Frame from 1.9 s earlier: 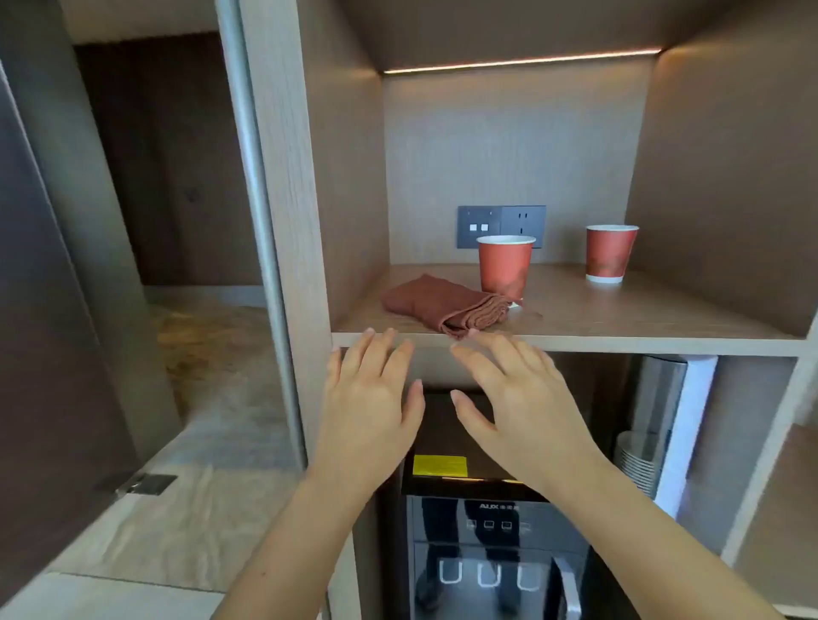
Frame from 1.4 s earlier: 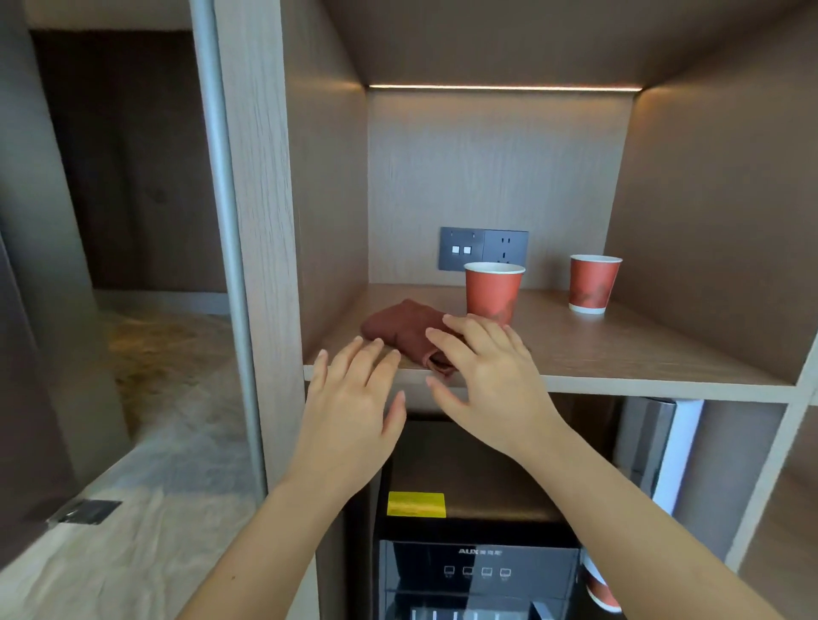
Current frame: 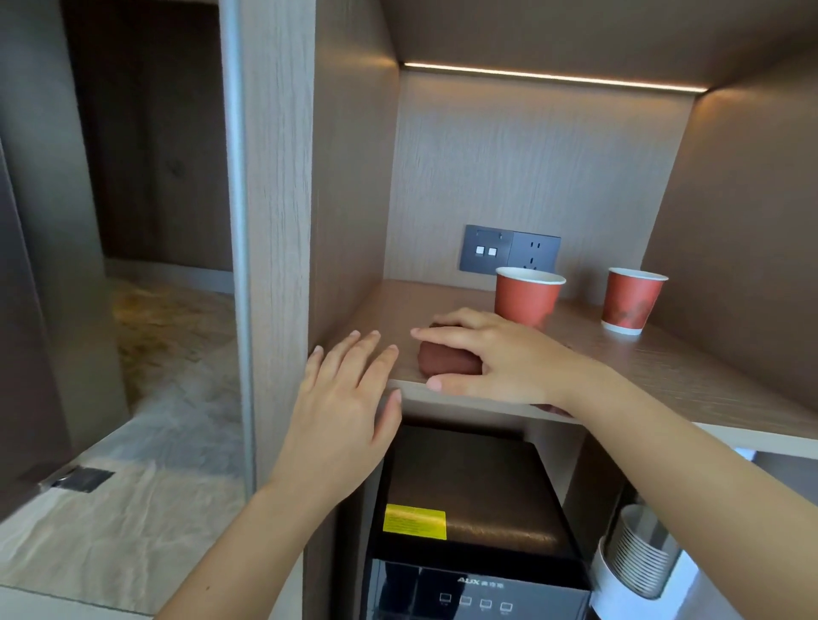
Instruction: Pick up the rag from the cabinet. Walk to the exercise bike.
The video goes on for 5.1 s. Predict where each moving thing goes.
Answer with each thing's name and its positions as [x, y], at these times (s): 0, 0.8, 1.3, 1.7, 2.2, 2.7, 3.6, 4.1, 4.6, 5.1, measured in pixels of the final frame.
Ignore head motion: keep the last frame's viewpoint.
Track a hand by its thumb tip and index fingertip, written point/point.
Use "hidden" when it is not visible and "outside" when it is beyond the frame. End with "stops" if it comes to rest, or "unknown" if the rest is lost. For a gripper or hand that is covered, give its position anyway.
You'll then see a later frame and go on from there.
brown rag: [452, 359] [453, 362] [354, 399] [97, 553] hidden hidden hidden hidden hidden hidden
left hand: [393, 389]/[387, 357] [376, 398]/[369, 352] [269, 447]/[252, 394] outside unknown
right hand: [427, 380]/[403, 327] [425, 384]/[400, 353] [314, 427]/[301, 379] [29, 600]/[21, 524] unknown

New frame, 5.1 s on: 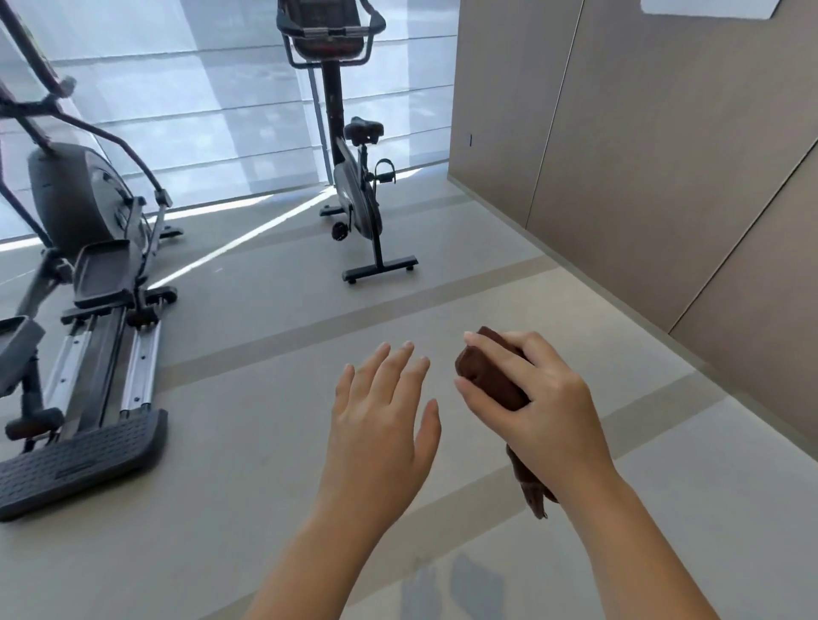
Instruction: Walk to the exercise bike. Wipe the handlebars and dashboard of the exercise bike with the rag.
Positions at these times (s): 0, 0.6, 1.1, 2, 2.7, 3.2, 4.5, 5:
brown rag: [497, 376] [401, 165] [444, 125] [467, 81] [452, 59] [447, 40] [372, 12] [376, 16]
left hand: [429, 399]/[420, 364] [371, 196]/[370, 191] [418, 142]/[417, 139] [445, 93]/[444, 94] [434, 70]/[432, 69] [432, 48]/[429, 46] [371, 27]/[367, 25] [371, 27]/[367, 26]
right hand: [464, 377]/[465, 331] [385, 166]/[389, 153] [431, 122]/[437, 119] [459, 79]/[462, 77] [446, 56]/[446, 56] [442, 38]/[441, 36] [369, 12]/[364, 8] [373, 19]/[371, 15]

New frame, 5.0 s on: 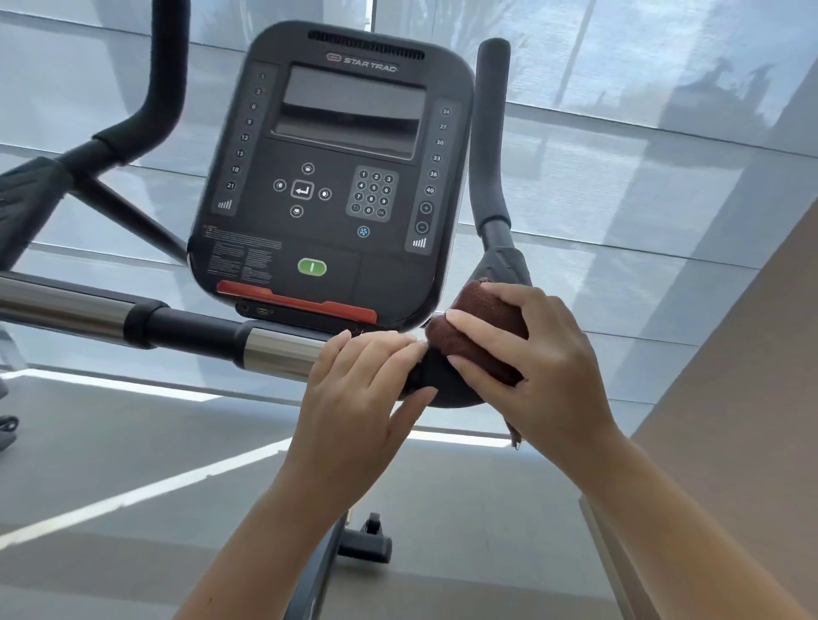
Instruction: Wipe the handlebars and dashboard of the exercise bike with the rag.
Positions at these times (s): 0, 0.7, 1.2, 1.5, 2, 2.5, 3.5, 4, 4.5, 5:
brown rag: [483, 326] [476, 308] [488, 320] [506, 337] [511, 268] [541, 261] [545, 322] [536, 276] [545, 307] [536, 355]
left hand: [425, 375]/[415, 345] [431, 372]/[413, 353] [433, 372]/[415, 355] [448, 382]/[416, 359] [461, 384]/[424, 349] [466, 380]/[420, 352] [465, 381]/[419, 351] [475, 381]/[414, 351] [477, 380]/[419, 351] [458, 376]/[420, 349]
right hand: [455, 337]/[455, 305] [450, 306]/[441, 280] [465, 319]/[455, 291] [483, 341]/[470, 309] [484, 278]/[475, 243] [515, 264]/[502, 225] [527, 308]/[528, 272] [524, 269]/[526, 238] [532, 298]/[536, 267] [525, 333]/[539, 305]

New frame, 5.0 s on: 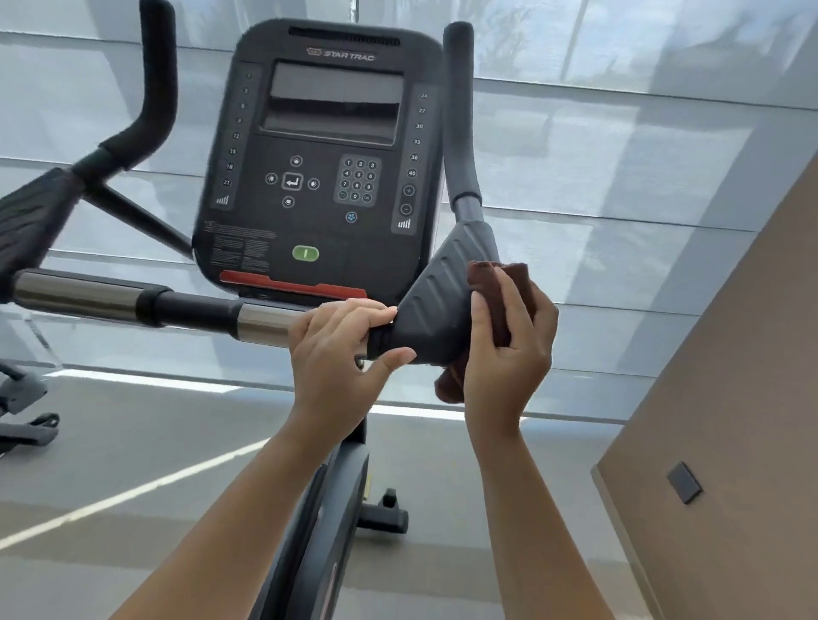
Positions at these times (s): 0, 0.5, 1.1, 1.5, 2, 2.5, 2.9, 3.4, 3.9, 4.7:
brown rag: [493, 313] [461, 341] [439, 280] [440, 329] [452, 323] [507, 267] [532, 270] [517, 192] [484, 147] [485, 168]
left hand: [419, 333]/[392, 314] [396, 336]/[395, 313] [390, 339]/[394, 312] [391, 336]/[391, 317] [398, 339]/[393, 314] [438, 334]/[424, 294] [460, 283]/[451, 252] [472, 203]/[467, 167] [461, 192]/[467, 168] [459, 197]/[460, 176]
right hand: [481, 294]/[495, 269] [434, 321]/[463, 307] [410, 270]/[416, 239] [414, 327]/[410, 297] [432, 323]/[429, 294] [478, 256]/[471, 223] [500, 258]/[498, 220] [494, 183]/[497, 149] [469, 131]/[473, 100] [470, 153]/[471, 124]

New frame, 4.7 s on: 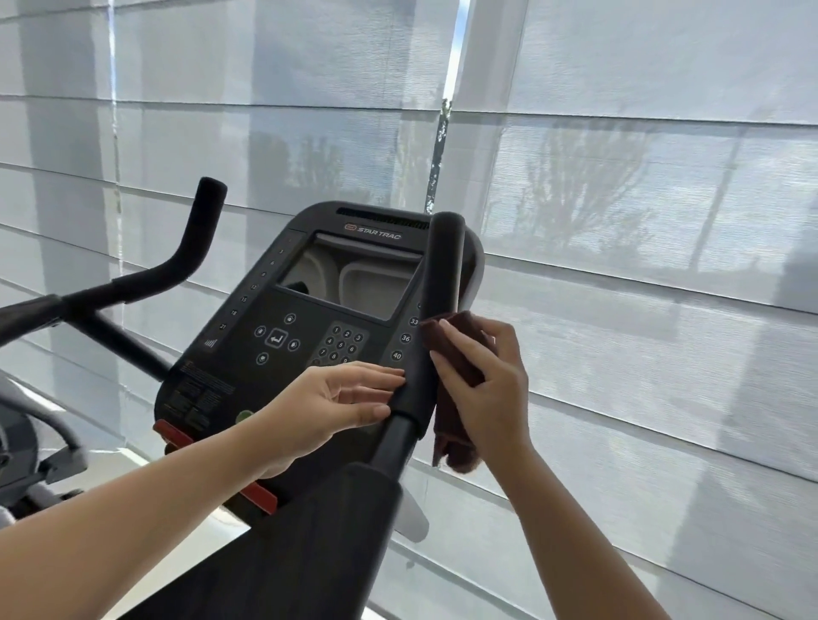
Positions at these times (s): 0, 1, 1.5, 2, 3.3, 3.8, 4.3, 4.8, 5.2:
brown rag: [452, 377] [448, 377] [442, 263] [446, 275] [436, 240] [427, 330] [428, 277] [427, 377] [397, 490]
left hand: [391, 413]/[406, 382] [387, 417]/[400, 394] [389, 415]/[393, 389] [391, 414]/[391, 386] [390, 419]/[393, 391] [391, 416]/[394, 387] [389, 422]/[397, 387] [366, 437]/[388, 402] [270, 499]/[313, 452]
right hand: [434, 354]/[441, 319] [432, 351]/[445, 313] [421, 251]/[427, 215] [424, 276]/[424, 242] [415, 251]/[412, 233] [395, 335]/[394, 324] [399, 286]/[399, 271] [393, 371]/[377, 354] [347, 462]/[331, 428]

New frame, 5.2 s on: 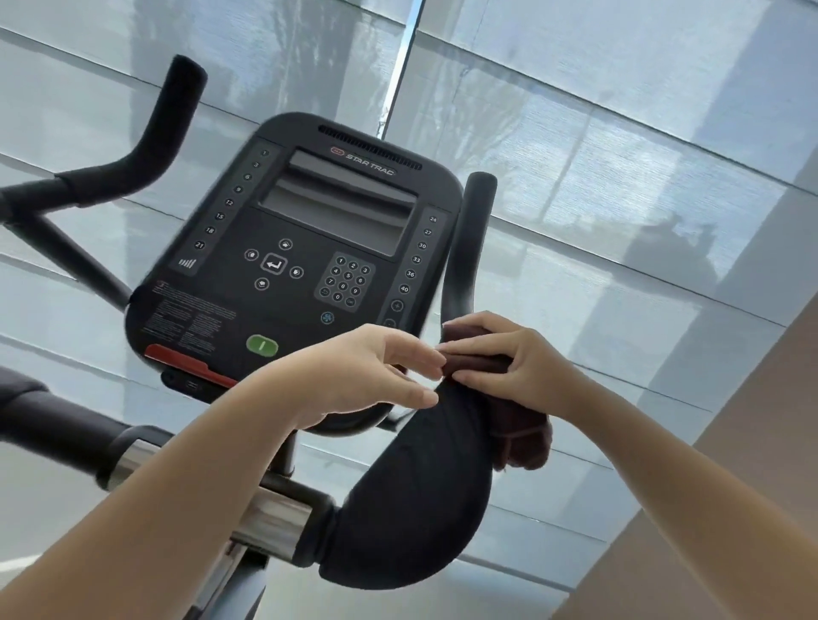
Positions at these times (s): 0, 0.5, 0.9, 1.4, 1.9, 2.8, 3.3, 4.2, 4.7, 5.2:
brown rag: [501, 390] [507, 410] [517, 508] [482, 504] [465, 484] [270, 491] [220, 538] [229, 540] [196, 513] [151, 483]
left hand: [436, 400]/[450, 368] [423, 474]/[437, 424] [420, 562]/[442, 461] [423, 572]/[404, 477] [419, 565]/[396, 477] [193, 502]/[205, 427] [145, 488]/[182, 417] [144, 479]/[158, 420] [139, 482]/[156, 419] [30, 448]/[83, 393]
right hand: [453, 375]/[433, 351] [458, 375]/[441, 351] [469, 446]/[461, 400] [460, 475]/[454, 425] [448, 453]/[447, 409] [224, 468]/[249, 415] [138, 468]/[246, 387] [139, 533]/[202, 419] [141, 506]/[205, 396] [104, 485]/[172, 388]

